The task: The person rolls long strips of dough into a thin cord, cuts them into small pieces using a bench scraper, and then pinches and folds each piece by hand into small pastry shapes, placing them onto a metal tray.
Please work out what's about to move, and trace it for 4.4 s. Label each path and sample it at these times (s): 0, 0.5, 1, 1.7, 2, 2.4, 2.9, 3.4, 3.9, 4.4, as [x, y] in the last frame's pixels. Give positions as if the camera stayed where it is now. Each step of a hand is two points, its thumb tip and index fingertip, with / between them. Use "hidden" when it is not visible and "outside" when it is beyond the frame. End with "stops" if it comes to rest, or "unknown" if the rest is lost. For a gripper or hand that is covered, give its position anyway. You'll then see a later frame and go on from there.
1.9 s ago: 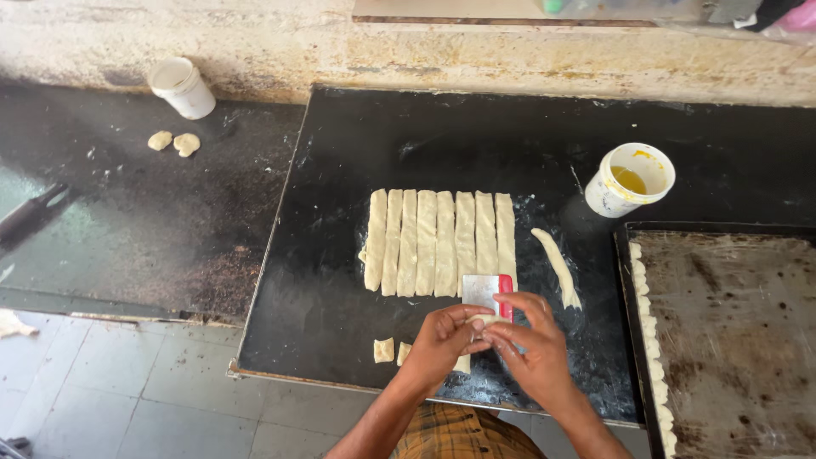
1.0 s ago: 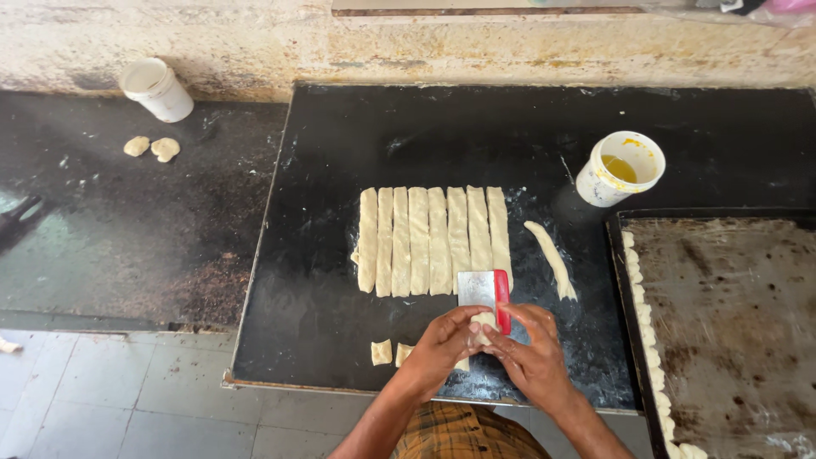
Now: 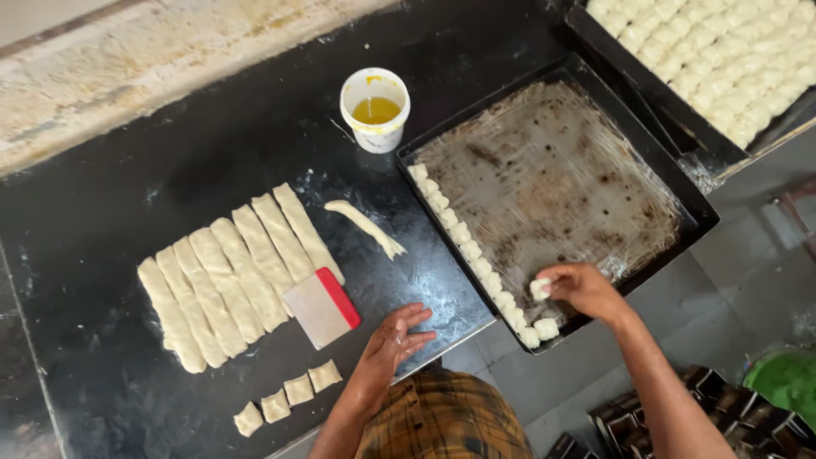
small dough piece: [541, 288] [533, 318] stops
small dough piece: [325, 375] [325, 375] [316, 391] [337, 371] [339, 356] [336, 335] [309, 383] [300, 398] [323, 375] [357, 365]
left hand: [400, 317]/[420, 306] [342, 337]/[355, 324] [262, 387]/[268, 373] [350, 360]/[358, 354] [340, 355]/[351, 342] [345, 335]/[346, 317] [330, 375]/[316, 342] [312, 393]/[325, 368] [328, 382]/[321, 359] [359, 367]/[368, 342]
right hand: [542, 292]/[533, 278] [512, 291]/[504, 268] [340, 390]/[343, 378] [401, 251]/[398, 246] [409, 268]/[406, 263] [385, 317]/[369, 301] [331, 362]/[317, 354] [319, 390]/[305, 371] [353, 355]/[342, 350] [364, 366]/[352, 340]

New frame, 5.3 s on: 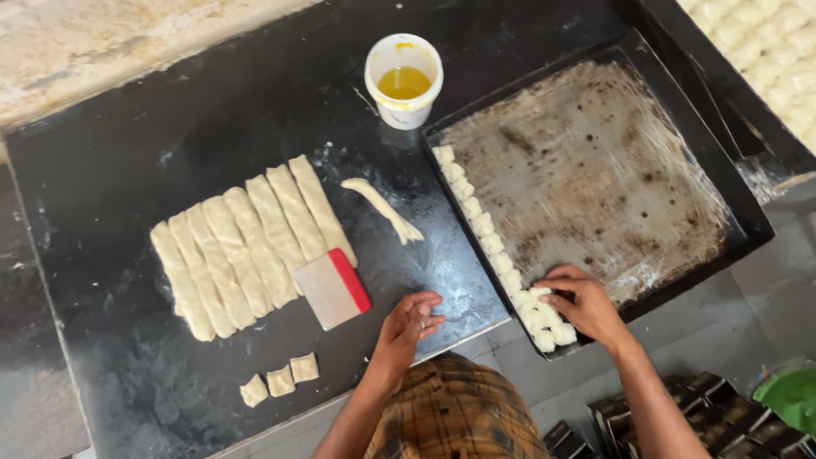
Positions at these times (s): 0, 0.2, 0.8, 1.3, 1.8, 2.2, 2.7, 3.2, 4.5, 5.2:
small dough piece: [541, 295] [524, 297] stops
small dough piece: [303, 367] [303, 367] [291, 372] [320, 356] [359, 345] [355, 347] [328, 348] [352, 337] hidden [518, 278]
small dough piece: [281, 381] [281, 381] [281, 381] [281, 381] [281, 381] [281, 381] [281, 381] [281, 381] [281, 381] [302, 369]
left hand: [424, 306]/[437, 299] [368, 313]/[382, 305] [204, 393]/[209, 379] [318, 363]/[322, 343] [356, 349]/[367, 333] [355, 360]/[347, 346] [319, 346]/[330, 332] [345, 351]/[342, 318] [133, 415]/[133, 398] [292, 381]/[296, 367]
right hand: [546, 301]/[537, 282] [539, 275]/[537, 251] [292, 380]/[294, 364] [333, 351]/[318, 342] [360, 356]/[351, 334] [369, 340]/[361, 331] [332, 370]/[316, 358] [365, 341]/[355, 317] [279, 373]/[273, 355] [307, 369]/[296, 348]

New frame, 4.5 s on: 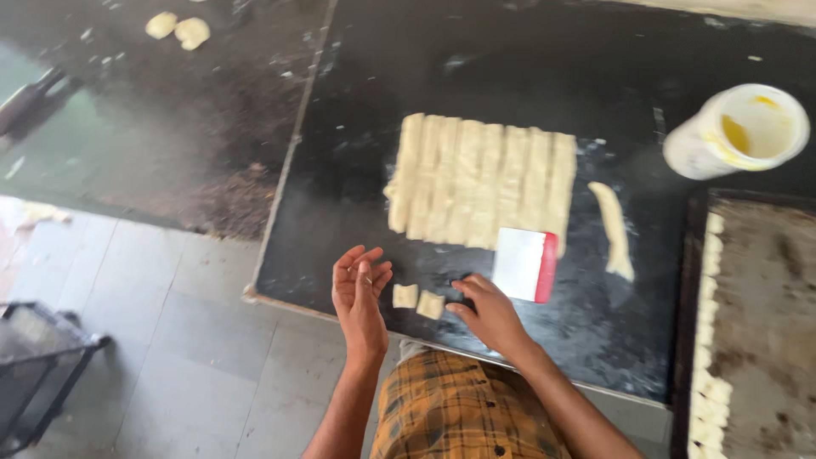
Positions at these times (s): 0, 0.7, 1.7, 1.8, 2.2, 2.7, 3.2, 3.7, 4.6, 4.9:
small dough piece: [431, 305] [478, 324] [511, 329] [506, 341] [459, 325] [544, 351] [751, 371] [748, 369] [742, 366] [742, 366]
small dough piece: [405, 296] [405, 296] [405, 296] [405, 296] [405, 296] [405, 296] [405, 296] [405, 296] [473, 316] [490, 306]
left hand: [363, 265]/[364, 251] [476, 330]/[482, 320] [523, 341]/[525, 321] [511, 356]/[508, 341] [448, 323]/[463, 310] [545, 352]/[559, 335] [633, 371]/[628, 343] [527, 325]/[532, 315] [469, 309]/[470, 300] [488, 299]/[495, 294]
right hand: [451, 311]/[453, 292] [487, 329]/[489, 305] [524, 335]/[518, 319] [515, 333]/[512, 324] [460, 357]/[452, 333] [578, 340]/[547, 313] [741, 382]/[742, 363] [719, 327]/[725, 312] [491, 324]/[504, 286] [643, 269]/[645, 261]

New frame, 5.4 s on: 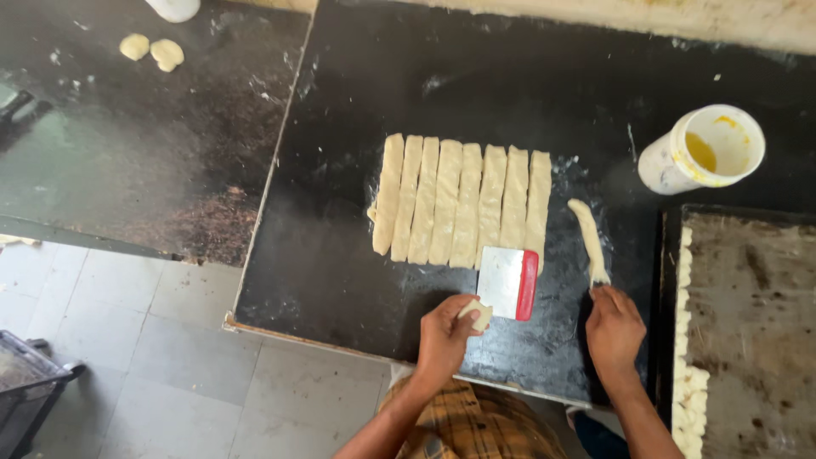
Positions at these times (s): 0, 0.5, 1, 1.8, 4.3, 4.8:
small dough piece: [477, 315] [502, 306] [447, 317] [442, 316] hidden [757, 294]
left hand: [475, 309]/[478, 298] [495, 308]/[499, 293] [443, 314]/[455, 286] [431, 315]/[444, 287] [460, 225]/[468, 220] [485, 263]/[494, 257]
right hand: [596, 295]/[593, 288] [526, 325]/[523, 311] [531, 357]/[552, 335] [440, 318]/[436, 302] [562, 241]/[561, 221] [758, 304]/[754, 289]

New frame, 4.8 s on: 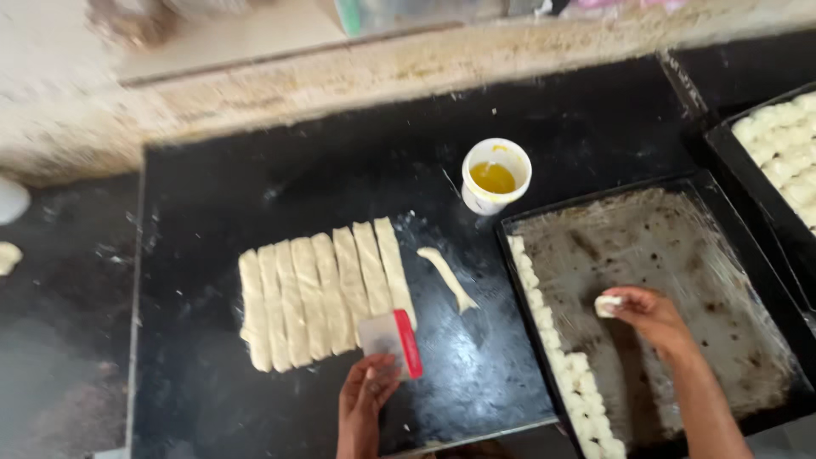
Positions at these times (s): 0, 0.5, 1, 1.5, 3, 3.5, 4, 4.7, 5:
bench scraper with red handle: [390, 344] [390, 344] [384, 367] [293, 302] stops
small dough piece: [607, 305] [570, 370] [538, 378] stops
long flat dough strip: [394, 272] [394, 272] [394, 272] [394, 272] [350, 426] [331, 445] [307, 444] [322, 432] [335, 420]
left hand: [371, 375]/[382, 364] [371, 390]/[381, 381] [310, 404]/[325, 395] [259, 421]/[275, 409] [298, 452]/[319, 443] outside/[268, 452] outside/[226, 455] outside/[344, 437] outside/[253, 423]
right hand: [613, 312]/[607, 299] [576, 374]/[572, 351] [394, 369]/[418, 344] [370, 274]/[380, 250] [388, 374]/[403, 355] [391, 423]/[388, 398] [390, 419]/[390, 410] [427, 412]/[426, 406] [432, 402]/[430, 395]

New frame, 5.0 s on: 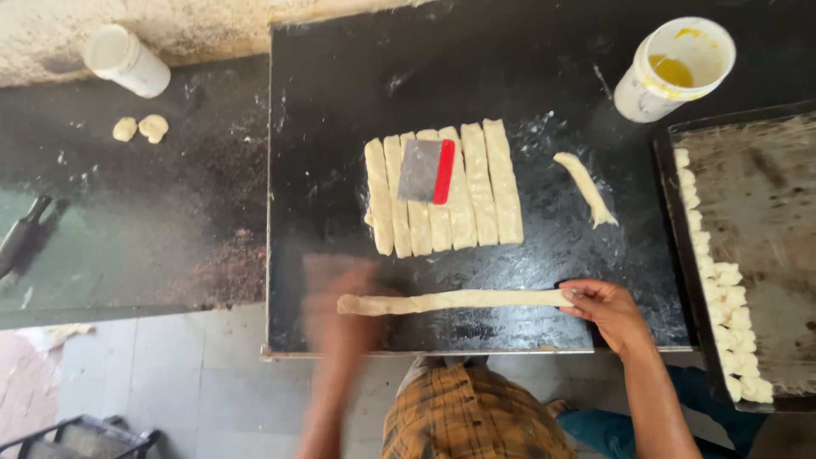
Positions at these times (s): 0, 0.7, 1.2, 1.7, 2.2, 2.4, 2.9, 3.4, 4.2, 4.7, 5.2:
bench scraper with red handle: [426, 171] [426, 171] [426, 171] [426, 171] [426, 171] [424, 175] [406, 180] [558, 312] [498, 308] [462, 301] [428, 289]
long flat dough strip: [459, 298] [438, 302] [440, 302] [421, 306] [422, 304] [422, 302] [435, 307] [442, 311] [441, 308] [433, 307] [403, 306]
left hand: [417, 336]/[403, 288] [325, 310]/[313, 299] [355, 311]/[347, 306] [339, 318]/[336, 309] [330, 312]/[323, 311] [329, 307]/[323, 301] [336, 305]/[331, 298] [334, 293]/[331, 298] stops
right hand: [567, 292]/[562, 286] [492, 337]/[518, 285] [399, 357]/[428, 298] [322, 379]/[341, 312] [442, 198]/[479, 184] [426, 182]/[465, 164] [416, 183]/[438, 167] [565, 327]/[589, 321] [511, 316]/[530, 300] [472, 313]/[490, 299] [436, 299]/[451, 290]

